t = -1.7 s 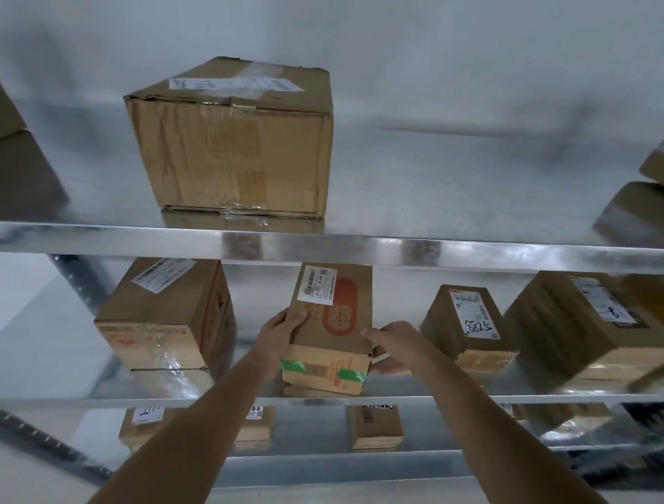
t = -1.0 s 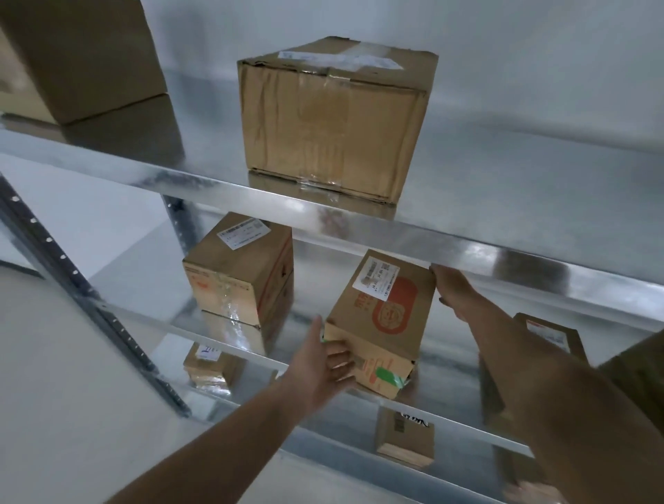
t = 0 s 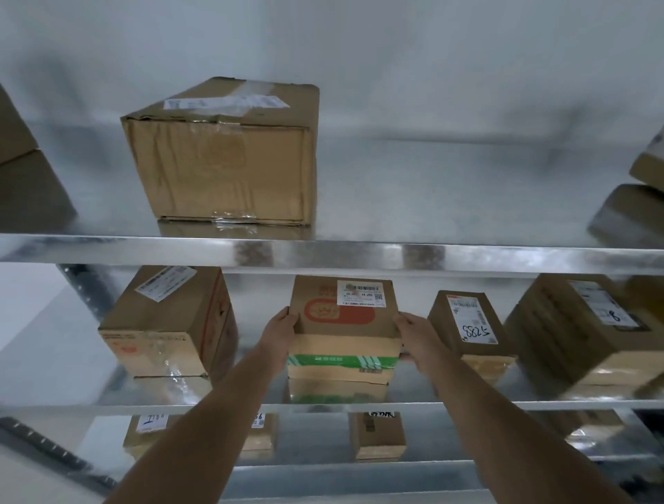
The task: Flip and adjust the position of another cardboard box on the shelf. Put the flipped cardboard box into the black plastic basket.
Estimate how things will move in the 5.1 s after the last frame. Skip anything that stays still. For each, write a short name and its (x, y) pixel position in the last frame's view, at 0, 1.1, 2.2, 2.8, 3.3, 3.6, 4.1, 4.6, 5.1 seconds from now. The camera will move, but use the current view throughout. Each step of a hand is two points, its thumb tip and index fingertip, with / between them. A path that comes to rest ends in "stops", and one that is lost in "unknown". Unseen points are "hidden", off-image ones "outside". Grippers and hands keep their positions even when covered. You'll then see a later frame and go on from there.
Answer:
cardboard box with slanted label and red lettering: (168, 319) (157, 321) (127, 332) (127, 340) (125, 341) (123, 344) (142, 343) (133, 344) (134, 344)
left hand: (293, 321)/(308, 318) (117, 292)/(121, 281) (82, 368)/(98, 340) (60, 352)/(95, 353) (86, 379)/(96, 346) (74, 378)/(95, 355) (79, 353)/(103, 341) (73, 352)/(103, 342) (72, 352)/(103, 342)
right hand: (397, 319)/(385, 321) (272, 283)/(292, 272) (141, 372)/(146, 349) (166, 356)/(155, 357) (166, 356)/(173, 350) (126, 372)/(163, 352) (153, 369)/(181, 351) (148, 366)/(168, 347) (149, 369)/(169, 348)

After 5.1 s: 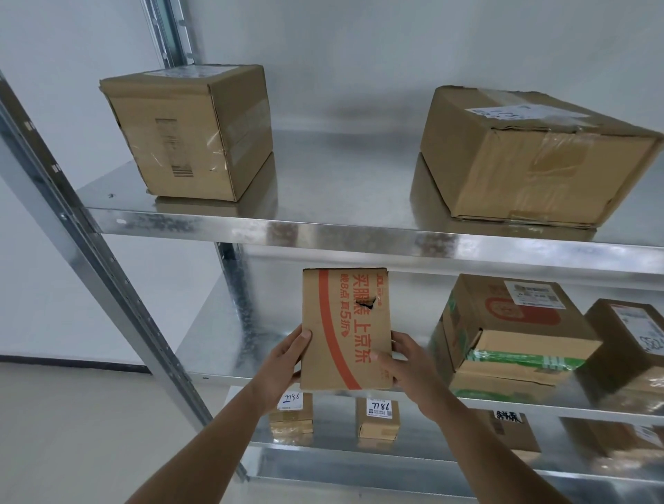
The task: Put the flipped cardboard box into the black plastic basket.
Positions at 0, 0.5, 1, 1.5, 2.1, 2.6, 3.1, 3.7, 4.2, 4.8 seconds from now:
cardboard box with slanted label and red lettering: (347, 328) (347, 330) (347, 331) (347, 330) (346, 327) (362, 320) (343, 317) (333, 327) (333, 329) outside
left hand: (309, 331)/(319, 325) (311, 333)/(318, 323) (313, 338)/(318, 325) (314, 337)/(318, 324) (310, 331)/(321, 330) (329, 332)/(332, 344) (327, 328)/(311, 323) (288, 320)/(316, 328) (288, 320)/(314, 331) (316, 447)/(353, 464)
right hand: (370, 353)/(378, 335) (376, 306)/(402, 275) (369, 299)/(375, 278) (368, 297)/(376, 269) (372, 324)/(372, 311) (402, 324)/(400, 318) (386, 332)/(372, 338) (372, 328)/(352, 333) (375, 327)/(349, 330) outside

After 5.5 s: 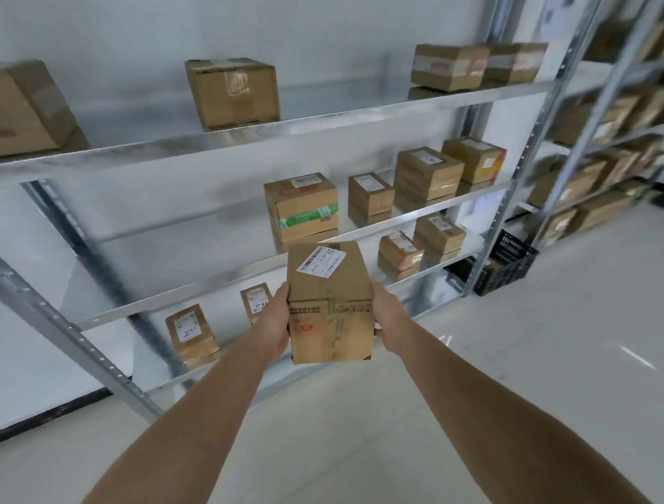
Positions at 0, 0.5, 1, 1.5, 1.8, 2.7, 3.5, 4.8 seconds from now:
cardboard box with slanted label and red lettering: (331, 302) (520, 288) (640, 240) (636, 188) (632, 178) (585, 159) (560, 158) (502, 251)
left hand: (287, 284)/(312, 287) (496, 251)/(509, 262) (611, 214)/(627, 224) (609, 172)/(624, 180) (610, 163)/(623, 168) (568, 153)/(572, 157) (548, 156)/(550, 159) (499, 253)/(498, 252)
right hand: (370, 283)/(354, 295) (577, 285)/(555, 288) outside outside outside/(659, 170) (604, 145)/(601, 150) (570, 147)/(569, 151) (512, 248)/(508, 249)

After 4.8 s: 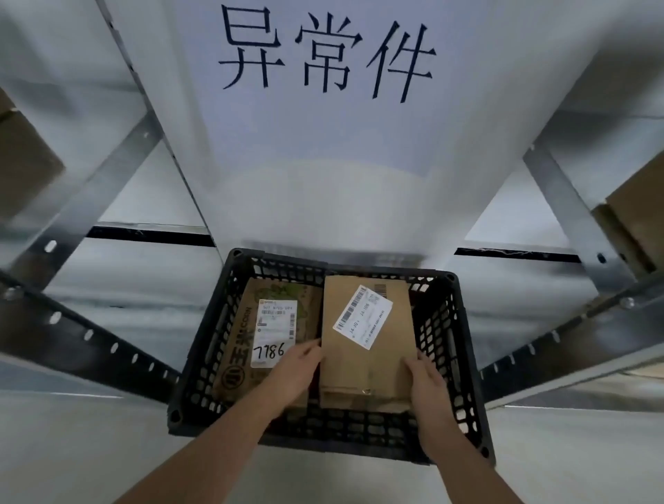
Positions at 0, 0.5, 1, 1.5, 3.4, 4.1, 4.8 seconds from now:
left hand: (325, 345)/(337, 339) (320, 348)/(324, 336) (316, 357)/(315, 342) (301, 305)/(302, 316) unknown
right hand: (407, 355)/(406, 347) (390, 363)/(385, 353) (394, 361)/(383, 353) (386, 314)/(397, 333) unknown

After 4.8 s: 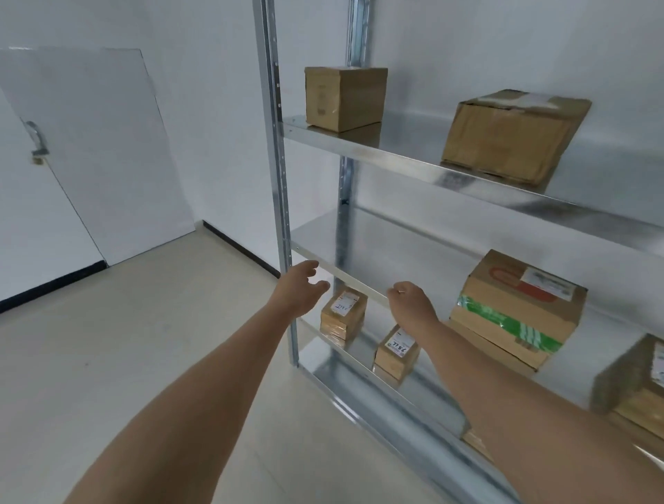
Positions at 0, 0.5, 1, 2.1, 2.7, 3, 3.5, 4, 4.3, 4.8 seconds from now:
left hand: (326, 283)/(314, 262) (299, 236)/(295, 223) (316, 234)/(319, 227) (324, 302)/(325, 309) (327, 309)/(335, 306) (326, 305)/(335, 306) (321, 309)/(329, 303) (319, 306)/(329, 303) (321, 312)/(329, 304) (324, 308)/(328, 304)
right hand: (394, 292)/(396, 292) (353, 244)/(349, 251) (346, 245)/(338, 249) (347, 317)/(348, 325) (340, 317)/(347, 314) (340, 325)/(346, 317) (346, 321)/(348, 317) (348, 323)/(349, 319) (346, 323)/(352, 320) (353, 327)/(348, 322)

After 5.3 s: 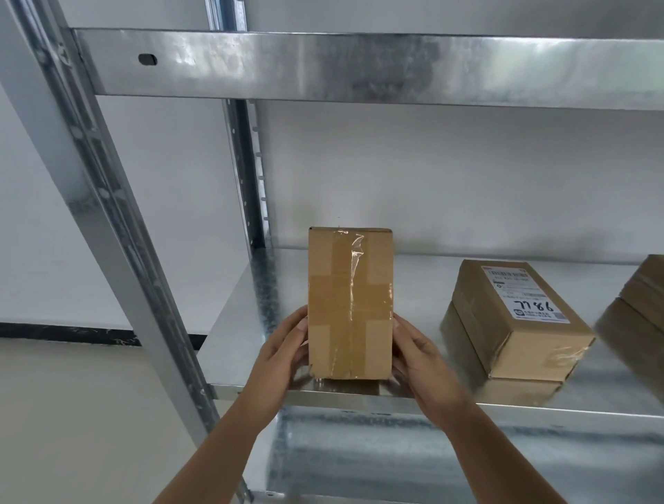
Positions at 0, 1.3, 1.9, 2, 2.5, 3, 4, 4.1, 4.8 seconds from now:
small taped cardboard box marked 7786: (351, 302) (347, 293) (346, 287) (347, 287) (347, 289) (342, 286) (353, 294) (353, 293) (356, 289)
left hand: (305, 323)/(318, 306) (295, 318)/(302, 312) (295, 321)/(312, 310) (294, 321)/(312, 310) (299, 330)/(314, 317) (314, 327)/(320, 315) (339, 347)/(318, 302) (339, 347)/(317, 303) (341, 352)/(316, 299)
right hand: (392, 321)/(372, 308) (386, 327)/(370, 324) (394, 326)/(383, 313) (394, 328)/(380, 316) (396, 327)/(380, 318) (387, 326)/(391, 300) (369, 339)/(371, 311) (374, 341)/(372, 310) (371, 342)/(364, 317)

